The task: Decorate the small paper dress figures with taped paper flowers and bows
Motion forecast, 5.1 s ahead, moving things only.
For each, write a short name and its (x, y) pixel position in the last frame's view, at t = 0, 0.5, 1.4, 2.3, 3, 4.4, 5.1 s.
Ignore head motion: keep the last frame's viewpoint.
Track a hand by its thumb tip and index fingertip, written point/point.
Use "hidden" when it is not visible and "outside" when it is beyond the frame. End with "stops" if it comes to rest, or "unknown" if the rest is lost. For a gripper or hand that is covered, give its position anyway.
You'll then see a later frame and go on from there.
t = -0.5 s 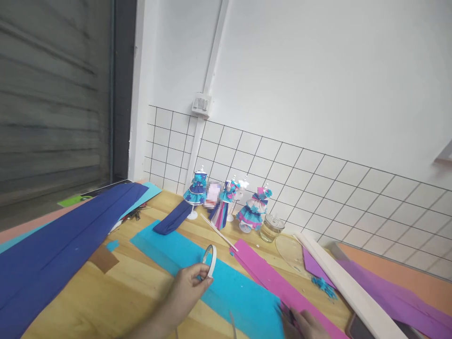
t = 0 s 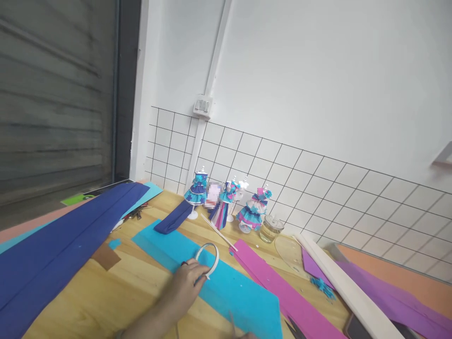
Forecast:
white tape roll: (207, 259) (191, 254) stops
cut strip of white tape: (233, 325) (230, 306) (225, 278) (211, 291) (215, 292) (219, 299) (217, 288)
small turquoise paper flower: (232, 252) (232, 252) (231, 251) (217, 289) hidden hidden (219, 285)
left hand: (203, 276)/(212, 277) (206, 272)/(215, 267) (213, 280)/(209, 299) (212, 292)/(216, 292) (210, 289)/(212, 299) (224, 296)/(224, 302) (218, 285)/(223, 299)

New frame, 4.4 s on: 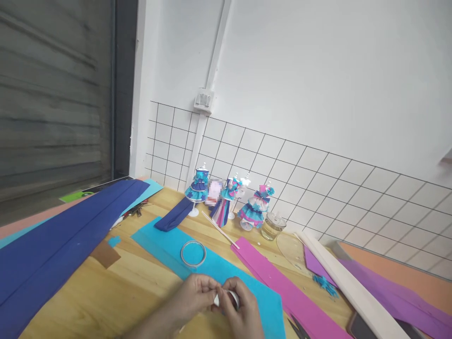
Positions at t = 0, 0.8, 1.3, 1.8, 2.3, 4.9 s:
cut strip of white tape: (221, 299) (220, 286) (218, 285) (221, 286) hidden hidden
small turquoise paper flower: hidden (222, 284) hidden hidden hidden outside
left hand: (227, 295)/(227, 301) (221, 284)/(225, 298) (214, 285)/(222, 294) (220, 290)/(230, 293) (208, 293)/(213, 300) outside
right hand: (220, 288)/(221, 300) (224, 282)/(223, 279) (223, 283)/(223, 280) (223, 284)/(220, 275) (216, 293)/(213, 277) (220, 293)/(209, 290)

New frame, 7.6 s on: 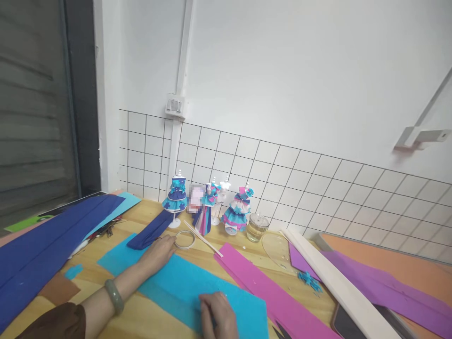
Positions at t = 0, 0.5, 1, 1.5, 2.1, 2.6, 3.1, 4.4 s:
turquoise crepe paper sheet: (185, 284) (177, 298) (174, 302) (172, 299) (176, 302) (182, 276) (161, 313) (151, 303)
short folded navy paper strip: (150, 231) (150, 231) (140, 239) (131, 233) (119, 241) stops
left hand: (172, 249)/(178, 241) (165, 264)/(162, 267) (135, 254)/(131, 241) (129, 244)/(137, 234) (145, 282)/(149, 276) (125, 282)/(135, 282) (138, 314)/(153, 302) (212, 297)/(210, 302)
right hand: (208, 299)/(202, 297) (212, 299)/(213, 282) (209, 301)/(208, 288) (210, 300)/(207, 289) (211, 308)/(205, 301) (227, 314)/(219, 319) (292, 296)/(288, 292) (212, 311)/(204, 286)

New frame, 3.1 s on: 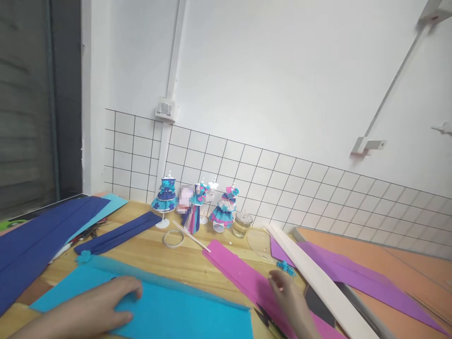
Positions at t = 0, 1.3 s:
turquoise crepe paper sheet: (152, 306) (142, 297)
left hand: (130, 308)/(144, 296) (201, 285)/(199, 292)
right hand: (271, 280)/(268, 278) (200, 299)/(193, 277)

